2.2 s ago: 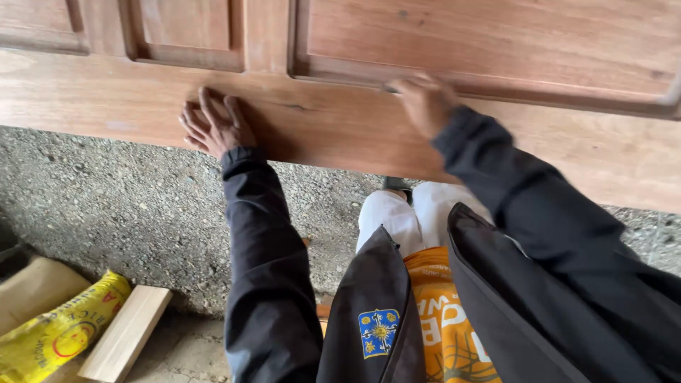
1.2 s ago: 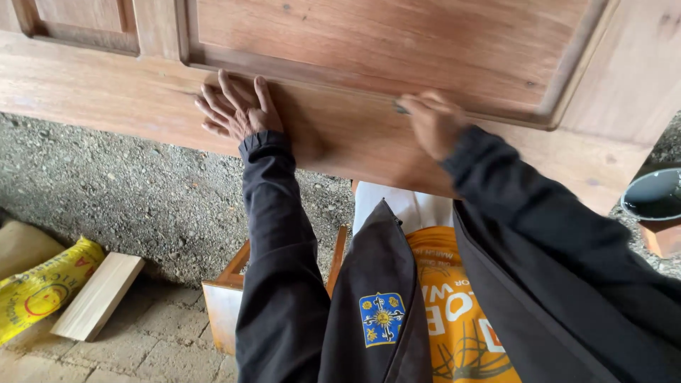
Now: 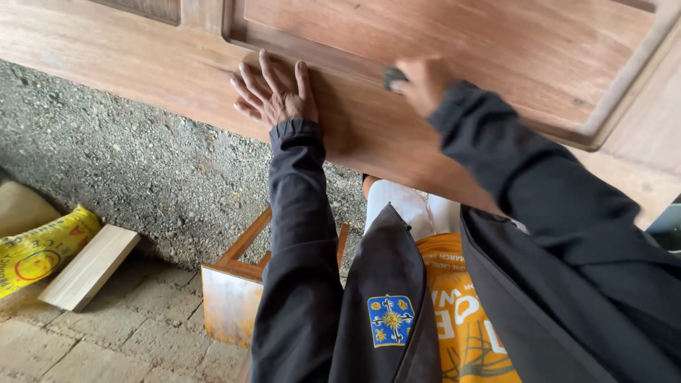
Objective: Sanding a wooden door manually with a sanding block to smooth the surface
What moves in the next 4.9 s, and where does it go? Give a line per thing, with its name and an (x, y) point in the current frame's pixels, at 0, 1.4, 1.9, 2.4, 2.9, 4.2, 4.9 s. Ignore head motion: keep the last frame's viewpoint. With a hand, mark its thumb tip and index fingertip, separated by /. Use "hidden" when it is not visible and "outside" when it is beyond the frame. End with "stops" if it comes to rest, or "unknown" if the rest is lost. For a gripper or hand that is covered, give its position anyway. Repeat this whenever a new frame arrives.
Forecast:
small dark sanding block: (395, 78) (447, 95) (373, 71) (367, 65) (352, 60) (504, 105) (442, 87)
right hand: (398, 87)/(407, 80) (445, 90)/(451, 91) (374, 73)/(385, 69) (370, 67)/(383, 65) (360, 63)/(373, 59) (496, 99)/(512, 108) (441, 81)/(453, 88)

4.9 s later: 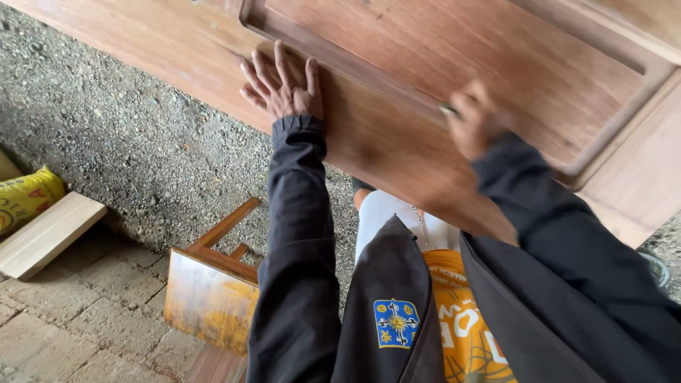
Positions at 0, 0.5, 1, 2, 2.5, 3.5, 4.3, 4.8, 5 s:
small dark sanding block: (449, 111) (439, 101) (474, 159) (479, 139) (466, 129) (454, 126) (468, 134) (423, 108) (462, 130)
right hand: (448, 105)/(459, 113) (461, 105)/(446, 99) (481, 166)/(475, 146) (485, 149)/(473, 136) (476, 131)/(459, 123) (466, 119)/(446, 113) (480, 130)/(458, 124) (438, 103)/(413, 95) (465, 126)/(451, 119)

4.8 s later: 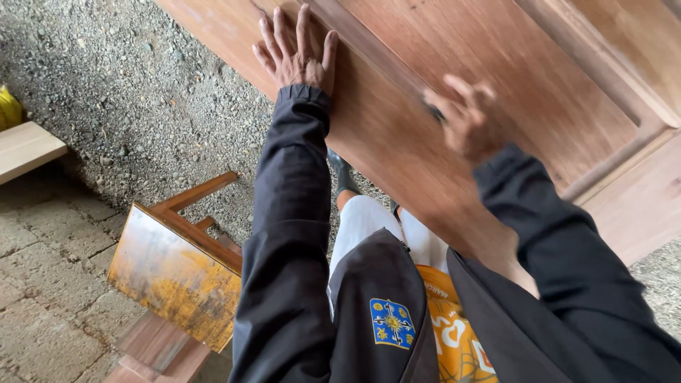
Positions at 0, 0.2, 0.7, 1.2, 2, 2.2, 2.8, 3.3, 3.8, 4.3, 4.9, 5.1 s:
small dark sanding block: (435, 111) (468, 141) (409, 90) (451, 128) (510, 181) (543, 211) (528, 225) (500, 154) (528, 180) (529, 181) (521, 164) (512, 186)
left hand: (335, 35)/(304, 5) (336, 33)/(305, 5) (327, 34)/(306, 8) (325, 33)/(300, 7) (320, 32)/(293, 6) (345, 52)/(323, 22) (546, 231)/(561, 230) (489, 160)/(500, 145) (528, 190)/(534, 181) (533, 190)/(531, 180) (516, 170)/(523, 161) (512, 181)/(518, 183)
right hand: (450, 110)/(429, 96) (471, 139)/(460, 128) (425, 85)/(401, 72) (348, 14)/(329, 0) (528, 188)/(513, 177) (558, 218)/(549, 203) (533, 224)/(525, 208) (499, 229)/(530, 245) (518, 240)/(537, 252) (507, 234)/(533, 249) stops

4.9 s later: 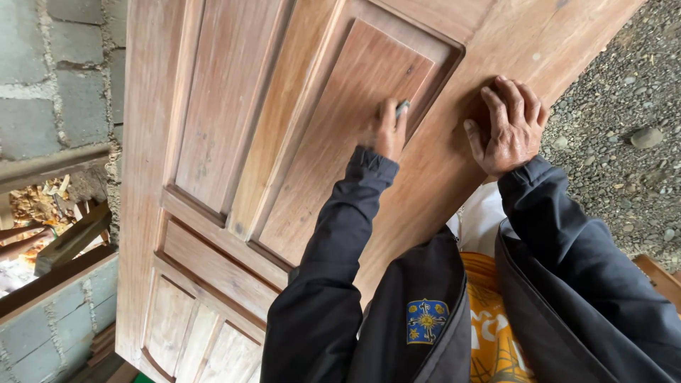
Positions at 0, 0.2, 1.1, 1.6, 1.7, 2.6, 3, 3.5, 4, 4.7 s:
small dark sanding block: (402, 109) (422, 114) (418, 125) (416, 122) (414, 120) (424, 105) (427, 101) (434, 89) (445, 75) (424, 107)
left hand: (409, 110)/(399, 108) (416, 117)/(419, 110) (428, 130)/(418, 112) (421, 131)/(419, 119) (422, 133)/(418, 121) (431, 115)/(419, 108) (429, 113)/(417, 112) (440, 99)/(425, 94) (448, 91)/(430, 89) (433, 111)/(421, 108)
right hand: (467, 125)/(485, 90) (468, 124)/(485, 89) (477, 119)/(496, 83) (476, 120)/(493, 85) (474, 119)/(491, 84) (485, 117)/(503, 82) (482, 120)/(499, 85) (484, 122)/(502, 86) (485, 121)/(504, 83) (482, 118)/(499, 81)

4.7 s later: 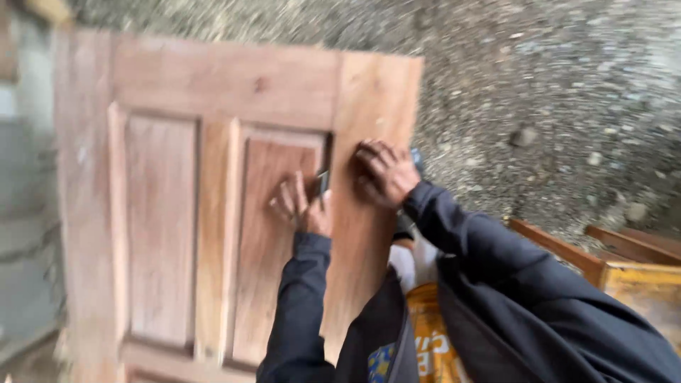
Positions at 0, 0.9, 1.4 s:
small dark sanding block: (322, 185) (305, 224) (319, 169)
left hand: (329, 186)/(322, 186) (309, 228)/(303, 217) (325, 179)/(307, 166)

